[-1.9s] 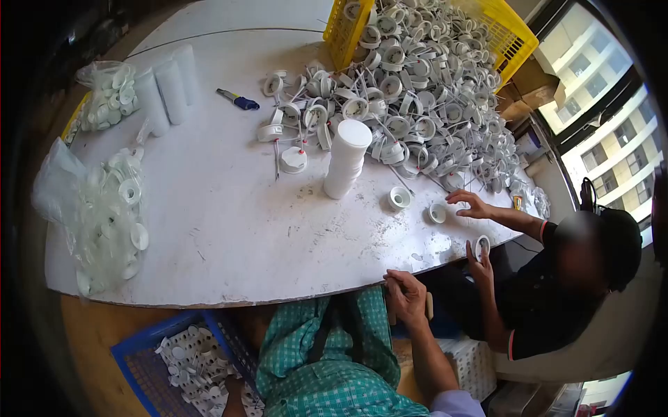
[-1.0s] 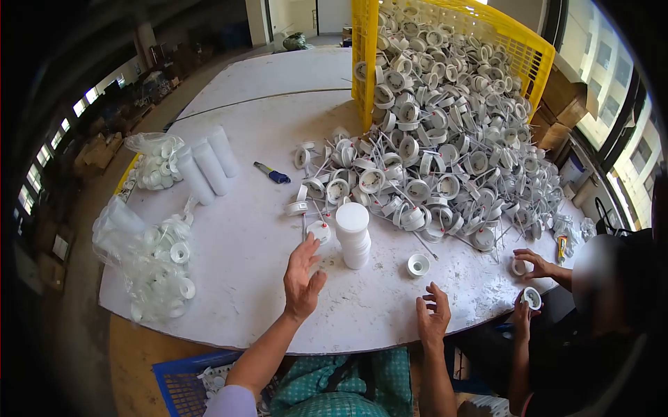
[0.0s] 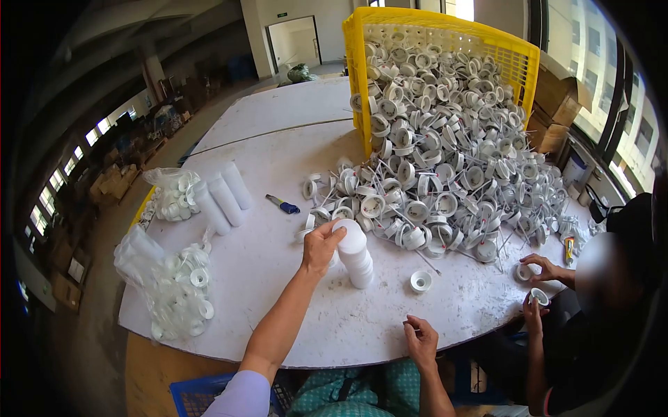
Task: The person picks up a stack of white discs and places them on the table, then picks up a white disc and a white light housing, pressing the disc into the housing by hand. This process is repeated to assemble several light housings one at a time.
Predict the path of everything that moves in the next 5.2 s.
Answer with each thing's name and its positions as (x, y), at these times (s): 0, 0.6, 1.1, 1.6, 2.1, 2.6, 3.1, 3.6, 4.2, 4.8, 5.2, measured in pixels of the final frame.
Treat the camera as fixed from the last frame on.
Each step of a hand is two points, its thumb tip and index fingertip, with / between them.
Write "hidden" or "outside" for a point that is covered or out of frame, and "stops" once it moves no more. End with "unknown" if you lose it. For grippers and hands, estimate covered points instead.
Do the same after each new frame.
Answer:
stack of white discs: (354, 249) (354, 249) (354, 249) (354, 249) (352, 248) (352, 247) (352, 247) (353, 248) (354, 246) (327, 265) (316, 289)
translucent white disc: (345, 231) (367, 276) (393, 324) (395, 334) (399, 325) (401, 325) hidden hidden hidden (403, 322) (403, 322)
left hand: (346, 232)/(346, 221) (375, 281)/(377, 273) (390, 322)/(392, 322) (360, 306)/(337, 273) (360, 271)/(351, 233) (361, 270)/(356, 242) (361, 275)/(356, 242) (361, 275)/(360, 254) (360, 274)/(361, 253) (336, 293)/(334, 269) (326, 313)/(321, 289)
right hand: (407, 327)/(408, 318) (399, 321)/(399, 309) (406, 328)/(401, 332) (403, 328)/(401, 327) (404, 323)/(408, 315) (404, 322)/(409, 313) (404, 317)/(419, 301) (369, 276)/(377, 254) (363, 273)/(370, 251) (337, 292)/(343, 269) (320, 304)/(324, 293)

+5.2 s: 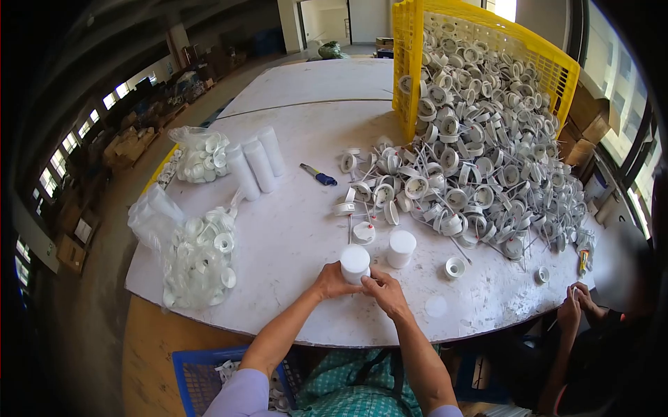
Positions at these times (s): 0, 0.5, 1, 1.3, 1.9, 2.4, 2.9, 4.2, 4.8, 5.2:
translucent white disc: (435, 306) (435, 306) (435, 306) (435, 306) (435, 306) (438, 307) (430, 333) (440, 327) (444, 311) (441, 314)
left hand: (363, 290)/(358, 266) (357, 289)/(353, 260) (352, 289)/(331, 242) (354, 280)/(347, 246) (358, 285)/(346, 245) (379, 326)/(380, 313) (431, 337)/(425, 328) (403, 258)/(404, 231) (409, 259)/(403, 235) (403, 243)/(386, 233)
right hand: (361, 280)/(363, 270) (356, 271)/(355, 278) (356, 274)/(357, 274) (358, 274)/(356, 273) (362, 278)/(362, 270) (432, 316)/(448, 300) (439, 333)/(439, 327) (451, 324)/(447, 323) (452, 308)/(451, 303) (450, 311)/(450, 306)

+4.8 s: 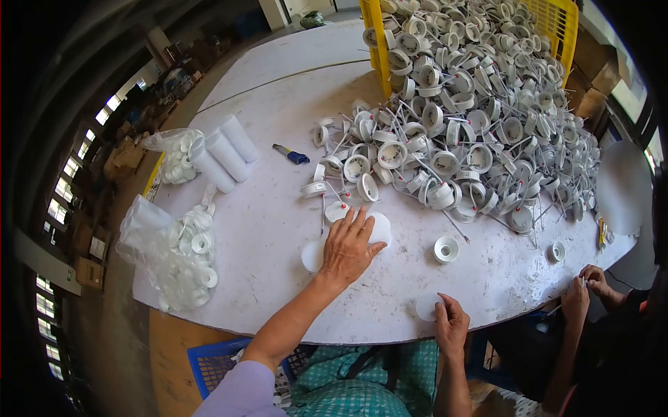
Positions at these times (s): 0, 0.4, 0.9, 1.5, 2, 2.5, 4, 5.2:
translucent white disc: hidden (374, 225) (370, 226) (345, 217) (357, 217) (383, 219) (372, 226) hidden
left hand: (381, 247)/(370, 219) (372, 229)/(353, 216) (362, 222)/(351, 223) (343, 213)/(344, 215) (353, 213)/(351, 216) (377, 217)/(376, 223) (363, 225)/(344, 229) (308, 249)/(315, 245)

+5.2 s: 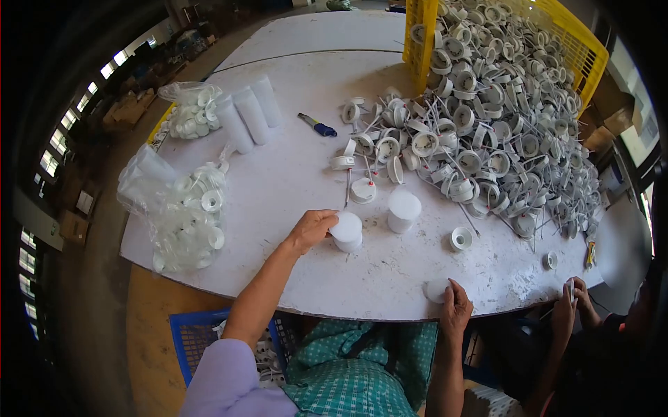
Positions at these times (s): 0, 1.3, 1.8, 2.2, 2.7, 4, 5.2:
translucent white disc: (438, 291) (418, 308) (423, 302) (436, 292) hidden (423, 286) hidden
translucent white disc: (345, 225) (346, 226) (346, 226) (346, 226) (344, 226) (347, 250) (330, 227)
left hand: (337, 219)/(342, 216) (418, 309)/(410, 314) (409, 310)/(409, 313) (344, 234)/(330, 212) (343, 228)/(339, 214) (337, 246)/(345, 244) (331, 216)/(328, 230)
right hand: (449, 289)/(450, 281) (425, 311)/(423, 300) (436, 302)/(434, 295) (450, 291)/(451, 284) (356, 230)/(369, 222) (359, 242)/(356, 247) (423, 306)/(430, 295)

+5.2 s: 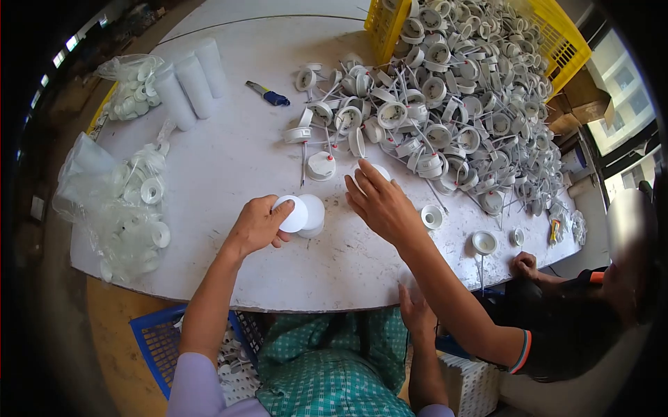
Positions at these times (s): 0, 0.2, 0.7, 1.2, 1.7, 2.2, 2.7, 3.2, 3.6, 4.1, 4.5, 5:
translucent white disc: hidden hidden (406, 297) (416, 298) (403, 304) (410, 297) (417, 293) (425, 302) (419, 302) (427, 283) (425, 281) (434, 280)
translucent white disc: (290, 214) (295, 214) (307, 211) stops
left hand: (291, 201)/(287, 217) (297, 199)/(287, 218) (304, 202)/(280, 218) (379, 288)/(375, 290) (396, 300)/(394, 299) (403, 297)/(398, 296) (401, 297)/(401, 296) (413, 301)/(408, 303) (413, 303)/(409, 303) (375, 215)/(387, 169) (371, 211)/(379, 159) (371, 209)/(380, 167)
right hand: (396, 292)/(403, 279) (393, 301)/(405, 282) (405, 310)/(402, 302) (411, 307)/(411, 304) (402, 304)/(400, 296) (409, 296)/(403, 297) (412, 296)/(408, 294) (428, 303)/(423, 302) (425, 300)/(418, 297) (435, 281)/(437, 273) (448, 272)/(453, 272) (450, 264)/(458, 265)

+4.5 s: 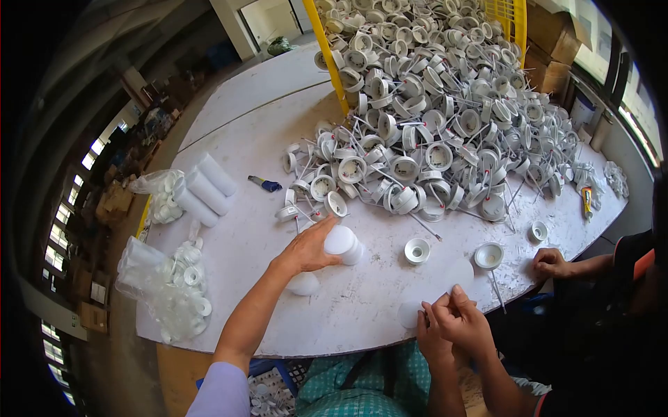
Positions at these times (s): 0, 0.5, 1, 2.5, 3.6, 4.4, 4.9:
translucent white disc: (291, 274) (291, 274) (291, 274) (275, 273) (366, 274) (335, 299) (334, 293)
translucent white disc: hidden hidden hidden hidden (283, 276) (288, 272) (268, 279)
left hand: (339, 263)/(336, 217) (340, 261)/(341, 222) (292, 288)/(278, 248) (276, 279)/(275, 274) (320, 306)/(319, 297) (290, 276)/(287, 263) (264, 279)/(270, 276)
right hand: (441, 300)/(445, 300) (424, 294)/(431, 294) (334, 270)/(340, 267) (395, 344)/(395, 336) (371, 287)/(365, 279) (343, 300)/(347, 289) (340, 295)/(342, 283)

